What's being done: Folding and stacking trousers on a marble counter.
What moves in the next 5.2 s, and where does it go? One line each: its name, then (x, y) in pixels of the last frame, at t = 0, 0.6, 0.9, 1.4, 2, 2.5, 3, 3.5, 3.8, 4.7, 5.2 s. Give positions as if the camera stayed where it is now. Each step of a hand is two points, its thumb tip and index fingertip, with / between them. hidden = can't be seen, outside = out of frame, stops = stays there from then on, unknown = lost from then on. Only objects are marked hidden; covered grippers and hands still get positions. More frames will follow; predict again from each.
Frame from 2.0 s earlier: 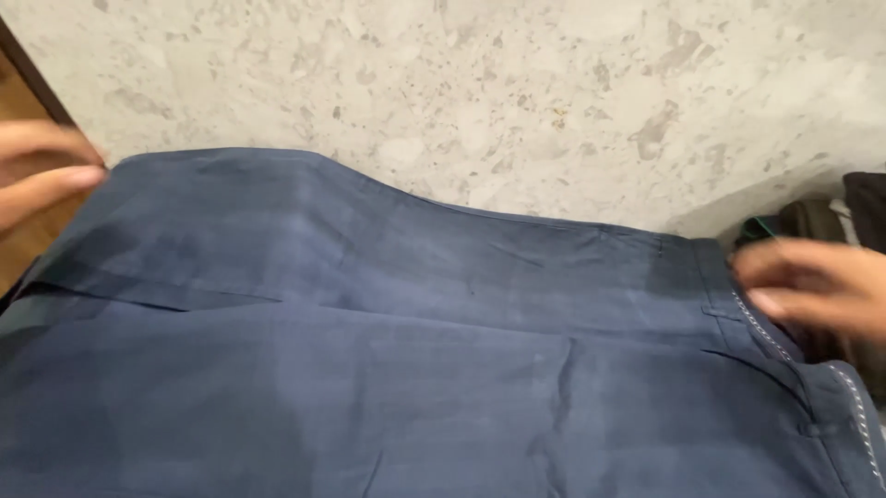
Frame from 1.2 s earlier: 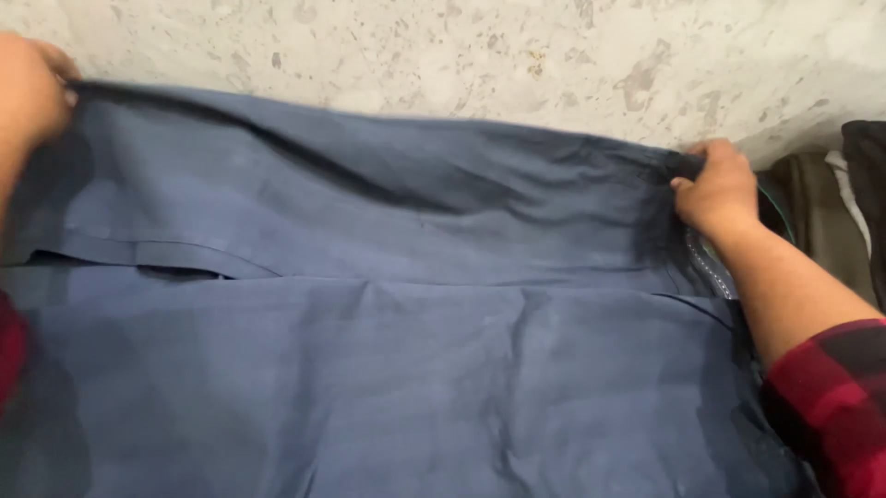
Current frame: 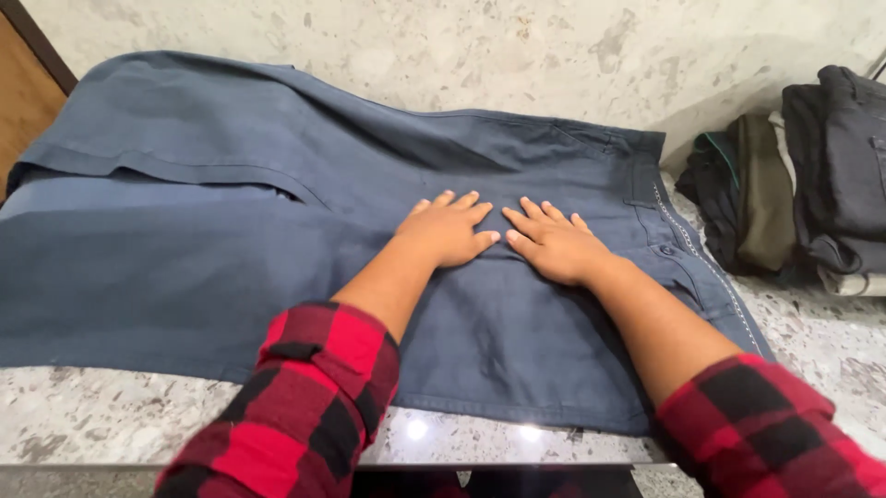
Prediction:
blue trousers: (381, 242) (364, 249) (347, 258) (352, 251) (344, 254) (348, 255) (346, 253) (343, 252) (343, 247) (345, 261) (345, 259)
left hand: (495, 240)/(489, 208) (427, 215)/(406, 181) (454, 228)/(452, 193) (441, 217)/(409, 186) (429, 204)/(405, 210) (432, 201)/(407, 208) (437, 210)/(415, 187) (441, 212)/(428, 190) stops
right hand: (508, 236)/(505, 207) (553, 221)/(572, 183) (476, 244)/(486, 207) (540, 211)/(561, 179) (599, 206)/(630, 177) (541, 209)/(555, 169) (544, 192)/(582, 150) (543, 190)/(570, 154) (544, 185)/(562, 182) (506, 195)/(494, 204) (513, 183)/(499, 194)

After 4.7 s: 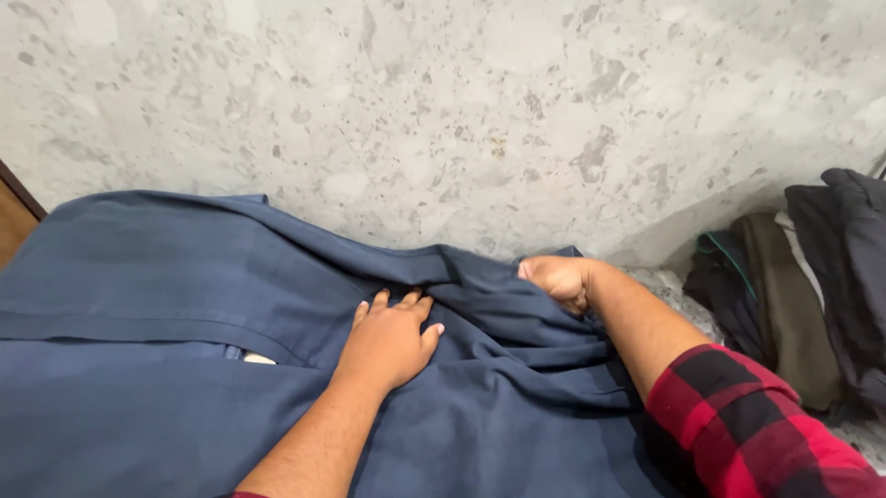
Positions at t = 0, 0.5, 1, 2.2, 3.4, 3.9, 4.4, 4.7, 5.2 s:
blue trousers: (339, 368) (339, 368) (343, 363) (355, 356) (361, 330) (359, 345) (356, 351) (355, 353) (363, 362)
left hand: (438, 331)/(426, 299) (440, 329)/(429, 296) (440, 328)/(429, 292) (444, 327)/(433, 288) (447, 292)/(423, 256) (583, 475)/(579, 402) outside/(582, 416) outside/(607, 451) outside/(636, 496)
right hand: (513, 300)/(500, 308) (519, 287)/(505, 297) (562, 259)/(553, 276) (546, 304)/(542, 265) (603, 349)/(596, 309) (595, 356)/(589, 320) outside outside outside

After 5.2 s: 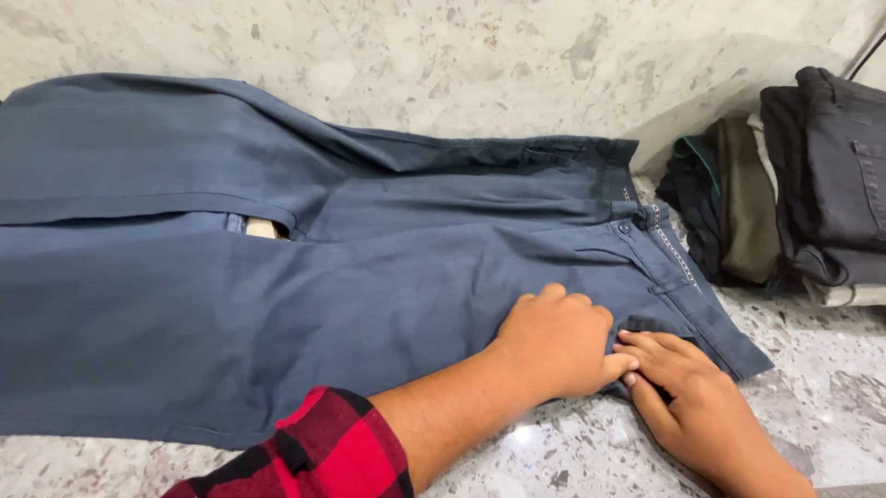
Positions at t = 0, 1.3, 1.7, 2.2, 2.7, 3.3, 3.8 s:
left hand: (623, 365)/(594, 337) (628, 341)/(608, 346) (625, 349)/(615, 342) (562, 321)/(560, 262) (491, 333)/(492, 259) (507, 329)/(519, 273) (485, 297)/(470, 230)
right hand: (632, 379)/(625, 349) (587, 330)/(577, 315) (591, 346)/(586, 332) (742, 418)/(698, 381) (583, 325)/(585, 266) (509, 297)/(501, 242) (526, 290)/(518, 237)

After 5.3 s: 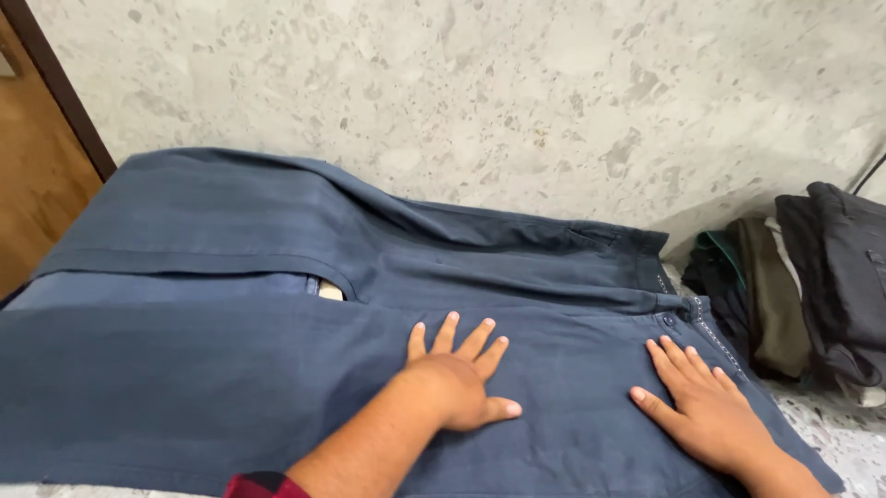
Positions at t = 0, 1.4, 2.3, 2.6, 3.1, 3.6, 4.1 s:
left hand: (522, 411)/(510, 340) (531, 408)/(544, 350) (521, 407)/(537, 352) (514, 383)/(520, 328) (494, 351)/(451, 306) (462, 322)/(430, 317) (419, 339)/(404, 300)
right hand: (633, 395)/(648, 339) (631, 233)/(652, 250) (599, 254)/(630, 210) (573, 364)/(571, 307) (635, 314)/(648, 290) (560, 323)/(553, 292) (570, 335)/(561, 308)

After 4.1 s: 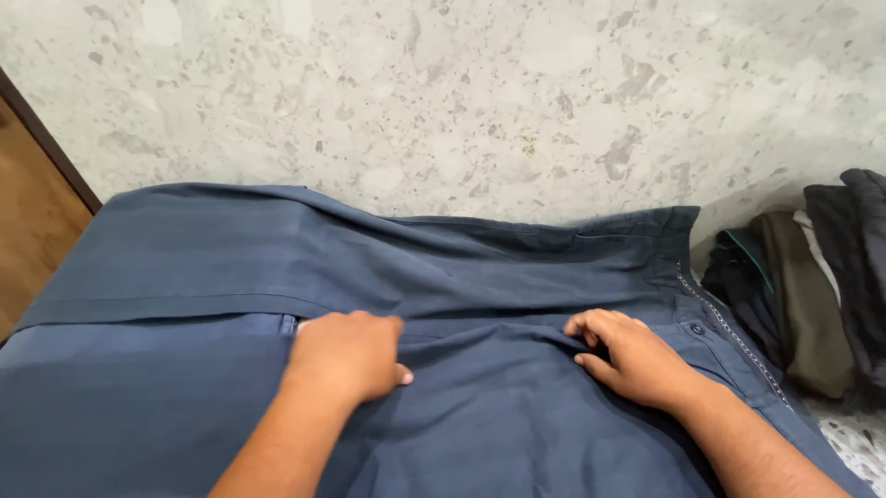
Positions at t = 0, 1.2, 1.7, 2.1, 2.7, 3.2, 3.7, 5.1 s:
blue trousers: (388, 336) (404, 344) (404, 337) (409, 344) stops
left hand: (409, 376)/(394, 333) (367, 371)/(371, 369) (357, 319)/(360, 317) (330, 343)/(311, 352) (153, 383)/(120, 392) (147, 388)/(102, 393) (41, 408)/(1, 410) outside
right hand: (579, 361)/(569, 331) (609, 316)/(608, 310) (611, 315)/(610, 311) (613, 314)/(612, 309) (615, 316)/(614, 310) (619, 309)/(618, 303) (624, 322)/(624, 318) (623, 324)/(626, 316)

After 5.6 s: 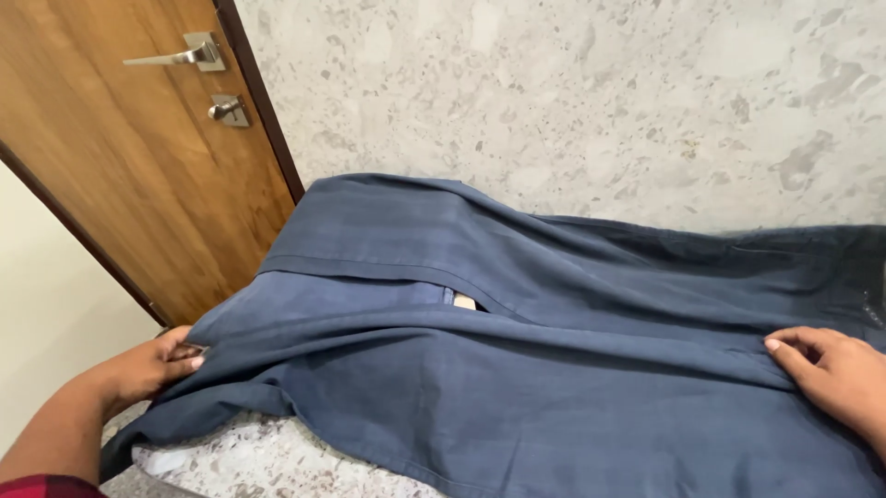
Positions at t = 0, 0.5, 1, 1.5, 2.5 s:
blue trousers: (537, 329) (538, 331) (529, 321) (535, 318) (521, 320)
left hand: (201, 357)/(204, 345) (103, 278)/(104, 280) (197, 310)/(166, 324) (199, 310)/(205, 315) (175, 371)/(189, 343)
right hand: (771, 345)/(774, 340) (766, 346)/(770, 341) (763, 347)/(767, 341) (760, 342)/(760, 335) (745, 345)/(745, 336)

